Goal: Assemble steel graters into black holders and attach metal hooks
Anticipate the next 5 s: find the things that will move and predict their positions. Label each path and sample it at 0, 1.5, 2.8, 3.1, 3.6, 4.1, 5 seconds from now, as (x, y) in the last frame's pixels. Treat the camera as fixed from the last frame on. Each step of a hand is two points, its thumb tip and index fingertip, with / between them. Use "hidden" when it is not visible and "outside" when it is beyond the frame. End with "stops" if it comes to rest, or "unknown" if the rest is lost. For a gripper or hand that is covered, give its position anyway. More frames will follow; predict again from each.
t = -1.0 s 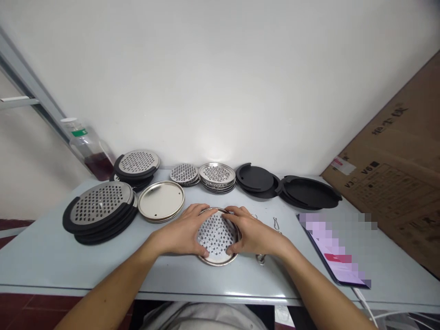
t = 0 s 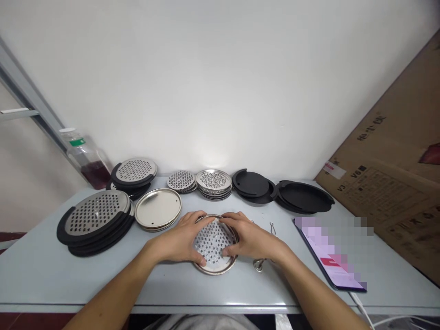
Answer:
steel grater dish with rim: (214, 244) (218, 244) (218, 244) (220, 244) (256, 223) (227, 240) (227, 239)
round black holder: (251, 183) (252, 179) (203, 218) (201, 224) (203, 229) (204, 238) (206, 240)
left hand: (202, 265)/(217, 218) (213, 254)/(215, 207) (187, 241)/(182, 221) (187, 246)/(182, 224) (188, 252)/(185, 229) (192, 269)/(199, 236) (207, 206)/(209, 195)
right hand: (225, 254)/(217, 220) (243, 204)/(241, 199) (239, 209)/(237, 209) (237, 222)/(231, 222) (270, 205)/(262, 204) (244, 219)/(235, 216) (237, 217)/(232, 212)

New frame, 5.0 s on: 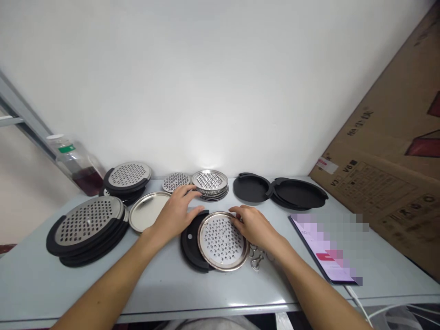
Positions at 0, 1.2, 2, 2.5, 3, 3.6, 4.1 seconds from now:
steel grater dish with rim: (223, 240) (223, 249) (223, 249) (223, 249) (224, 253) hidden hidden
round black holder: (202, 241) (202, 241) (201, 242) (202, 242) (202, 243) (204, 242) (214, 241)
slotted steel grater disc: (209, 181) (230, 211) (225, 236) stops
left hand: (203, 207)/(204, 196) (210, 203)/(211, 201) (196, 241)/(196, 233) (198, 241)/(199, 235) (197, 243)/(200, 233) (203, 239)/(210, 216) (216, 270)/(225, 235)
right hand: (234, 217)/(229, 212) (245, 198)/(241, 185) (232, 219)/(227, 208) (241, 243)/(232, 209) (249, 273)/(226, 220) (250, 274)/(225, 219) (248, 272)/(224, 217)

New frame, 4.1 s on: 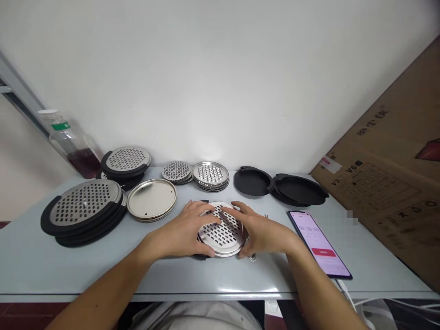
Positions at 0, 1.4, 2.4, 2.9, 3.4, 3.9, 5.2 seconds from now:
round black holder: (212, 230) (211, 231) (211, 231) (211, 233) (202, 231) (206, 230) (207, 230)
left hand: (212, 257)/(223, 225) (215, 255)/(222, 223) (215, 254)/(222, 218) (213, 259)/(221, 216) (184, 258)/(202, 199) (189, 254)/(209, 205) (193, 259)/(212, 208)
right hand: (243, 261)/(222, 207) (235, 228)/(231, 199) (234, 216)/(230, 207) (235, 220)/(228, 203) (241, 243)/(228, 208) (233, 253)/(223, 208) (234, 251)/(218, 206)

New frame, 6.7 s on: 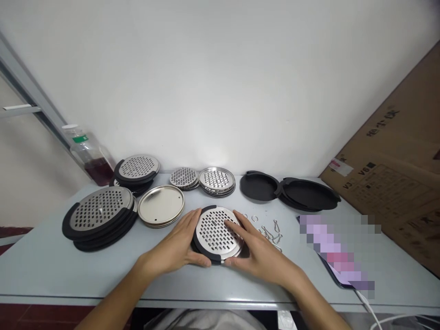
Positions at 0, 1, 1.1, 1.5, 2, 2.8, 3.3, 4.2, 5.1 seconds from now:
left hand: (209, 267)/(204, 209) (210, 266)/(212, 223) (210, 265)/(211, 222) (211, 266)/(213, 223) (211, 268)/(213, 225) (206, 243)/(205, 225) (208, 241)/(193, 208) (202, 233)/(195, 222) (215, 272)/(214, 226)
right hand: (228, 264)/(227, 220) (225, 263)/(223, 225) (225, 262)/(224, 225) (224, 264)/(224, 223) (229, 265)/(228, 224) (238, 245)/(243, 215) (232, 260)/(228, 224) (238, 264)/(225, 233) (228, 265)/(227, 233)

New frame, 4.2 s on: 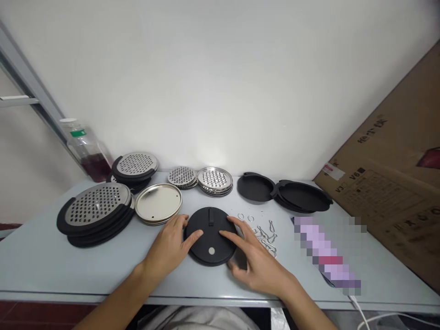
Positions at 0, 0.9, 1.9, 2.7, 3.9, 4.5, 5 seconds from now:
left hand: (198, 230)/(191, 220) (210, 269)/(211, 224) stops
right hand: (233, 261)/(221, 231) (223, 263)/(223, 231) (233, 232)/(230, 223) (239, 222)/(235, 222) (247, 228)/(242, 230) (244, 228)/(243, 234) (242, 227)/(242, 226)

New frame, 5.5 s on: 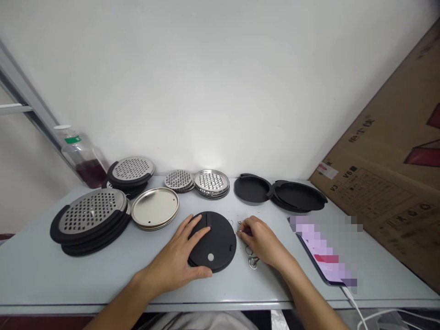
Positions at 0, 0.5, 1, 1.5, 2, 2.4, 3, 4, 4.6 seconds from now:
small metal ring: (239, 229) (218, 233) (211, 236) (207, 235) (209, 238) (208, 238) (209, 239) (208, 235) (210, 232)
small metal hook: hidden hidden hidden hidden hidden (243, 226) (242, 220) (217, 236) (219, 233)
left hand: (209, 272)/(209, 229) (208, 249)/(210, 225) (210, 238)/(215, 234) (204, 238)/(208, 235) (205, 238)/(209, 241) (204, 239)/(209, 240) (204, 239)/(209, 240) (207, 236)/(210, 235) (212, 234)/(214, 232)
right hand: (243, 231)/(241, 234) (220, 232)/(218, 237) (211, 236)/(208, 245) (246, 226)/(242, 217) (246, 231)/(236, 222) (253, 231)/(243, 227) (249, 226)/(239, 217) (217, 236)/(204, 238) (217, 233)/(208, 232)

